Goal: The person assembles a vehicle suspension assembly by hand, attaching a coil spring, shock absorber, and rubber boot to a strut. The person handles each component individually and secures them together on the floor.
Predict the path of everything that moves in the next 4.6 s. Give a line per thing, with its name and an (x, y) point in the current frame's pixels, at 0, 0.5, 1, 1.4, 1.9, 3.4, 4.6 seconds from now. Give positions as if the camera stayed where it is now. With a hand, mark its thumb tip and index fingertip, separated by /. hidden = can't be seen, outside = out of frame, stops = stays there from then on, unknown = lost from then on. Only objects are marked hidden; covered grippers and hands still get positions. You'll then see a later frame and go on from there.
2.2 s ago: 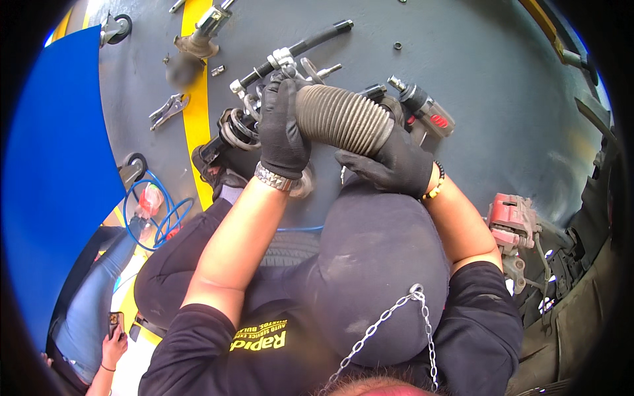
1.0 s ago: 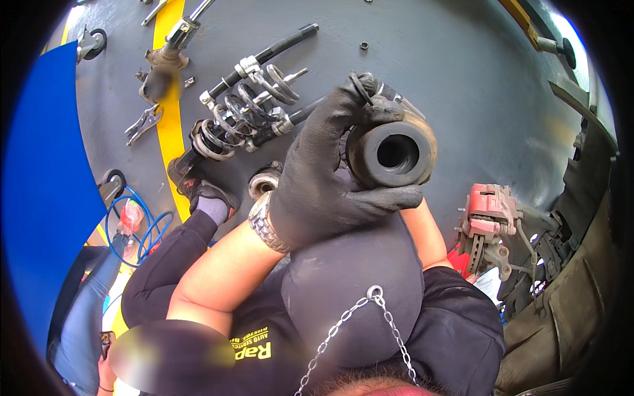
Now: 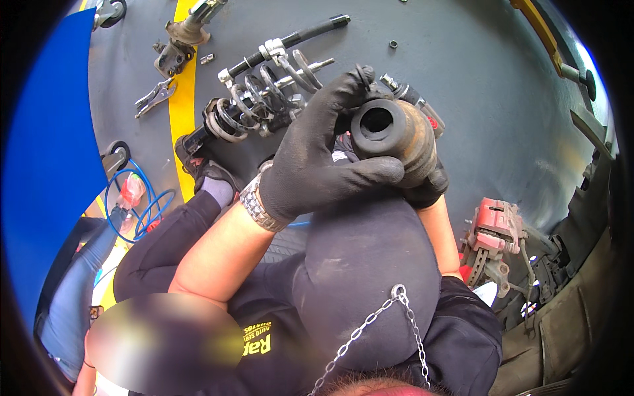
ribbed rubber dust boot: (396, 139) (409, 144) (420, 147) (387, 155) (379, 134) (385, 134) (353, 54)
left hand: (392, 185)/(369, 70) (409, 198)/(391, 72) (418, 199)/(402, 87) (363, 162)/(351, 110) (351, 139)/(333, 94) (345, 141)/(328, 82) (354, 24)/outside
right hand: (361, 161)/(352, 111) (382, 140)/(369, 105) (424, 142)/(388, 111) (398, 166)/(387, 147) (396, 159)/(386, 134) (422, 175)/(413, 157) (410, 108)/(406, 95)

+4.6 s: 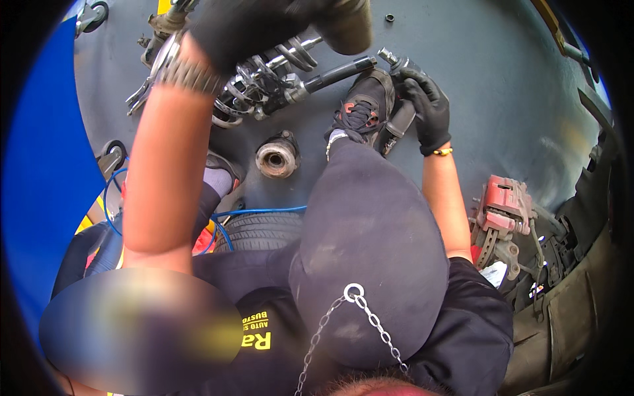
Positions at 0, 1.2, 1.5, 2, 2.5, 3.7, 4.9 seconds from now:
ribbed rubber dust boot: (345, 25) (306, 44) (291, 51) (283, 53) (276, 56) (286, 57) (292, 54)
left hand: outside (356, 36)/(375, 12) (327, 51)/(348, 40) (333, 45)/(351, 14) (326, 39)/(342, 5) (279, 162)/(254, 140) (273, 151)/(263, 131)
right hand: (410, 81)/(405, 68) (331, 36)/(335, 31) (330, 50)/(333, 44) (327, 53)/(327, 47) (323, 51)/(321, 50) (311, 34)/(317, 28) (304, 112)/(302, 107)

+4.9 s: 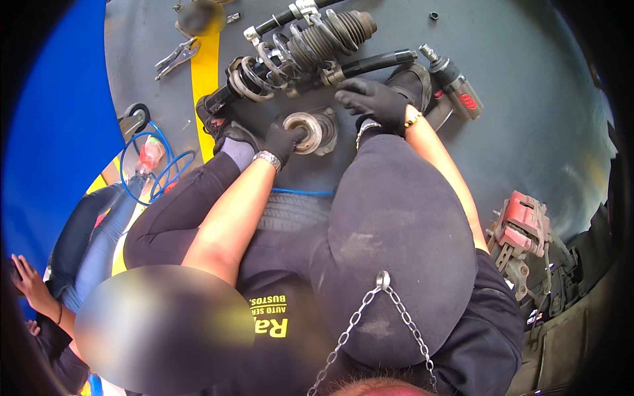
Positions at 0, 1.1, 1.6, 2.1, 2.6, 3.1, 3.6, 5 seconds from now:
ribbed rubber dust boot: (335, 37) (329, 38) (455, 19) (475, 41) (486, 21) stops
round metal upper spring seat: (302, 133) (302, 136) (297, 140) (302, 136) (349, 95) (371, 69) (377, 77) (403, 77)
left hand: (302, 131)/(294, 110) (298, 138)/(282, 118) (298, 137)/(287, 113) (295, 137)/(283, 114) (345, 100)/(332, 70) (350, 74)/(339, 41) (358, 87)/(350, 41) (382, 63)/(382, 52)
right hand: (340, 96)/(338, 91) (338, 39)/(339, 12) (477, 16)/(478, 10) (487, 47)/(507, 49) (372, 96)/(354, 81) (379, 72)/(366, 54) (378, 85)/(370, 58) (367, 97)/(378, 54)

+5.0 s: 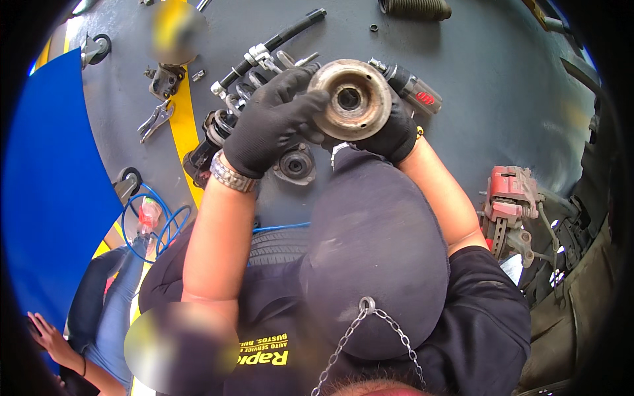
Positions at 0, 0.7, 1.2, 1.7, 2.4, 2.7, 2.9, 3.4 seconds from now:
round metal upper spring seat: (349, 99) (357, 101) (346, 104) (350, 113) (335, 52) (319, 56) (318, 54) (311, 60)
strut with coil spring and compressors: (238, 109) (238, 109) (238, 109) (238, 109) (238, 109) (238, 109) (228, 121) (234, 118)
left hand: (325, 93)/(327, 82) (339, 98)/(315, 52) (327, 98)/(309, 57) (332, 104)/(315, 62) (215, 100)/(198, 97) (196, 120)/(185, 120) (214, 141)/(204, 124) (226, 139)/(219, 134)
right hand: (327, 125)/(325, 84) (326, 122)/(327, 83) (322, 148)/(320, 89) (330, 142)/(327, 99) (336, 63)/(303, 38) (312, 57)/(303, 43) (304, 25)/(301, 48) (309, 83)/(288, 64)

